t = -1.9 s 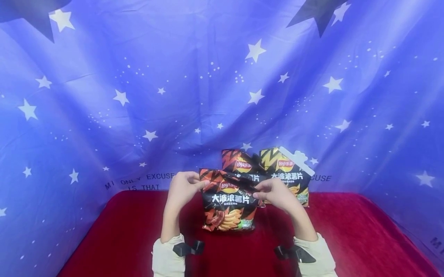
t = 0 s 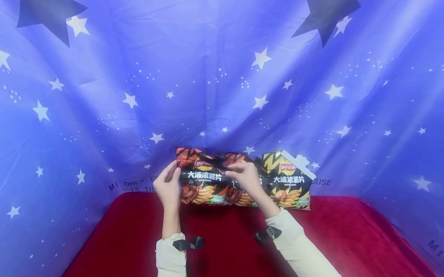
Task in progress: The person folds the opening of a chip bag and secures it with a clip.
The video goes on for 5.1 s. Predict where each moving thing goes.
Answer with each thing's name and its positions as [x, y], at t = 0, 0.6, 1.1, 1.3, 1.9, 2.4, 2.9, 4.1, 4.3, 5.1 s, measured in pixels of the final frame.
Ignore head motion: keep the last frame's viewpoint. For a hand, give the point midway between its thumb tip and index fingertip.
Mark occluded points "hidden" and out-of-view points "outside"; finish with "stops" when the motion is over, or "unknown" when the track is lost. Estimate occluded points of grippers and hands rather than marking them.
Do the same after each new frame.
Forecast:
left hand: [182, 165] [185, 170] [187, 170] [187, 171] [187, 172] [186, 171] [189, 173] [188, 178] stops

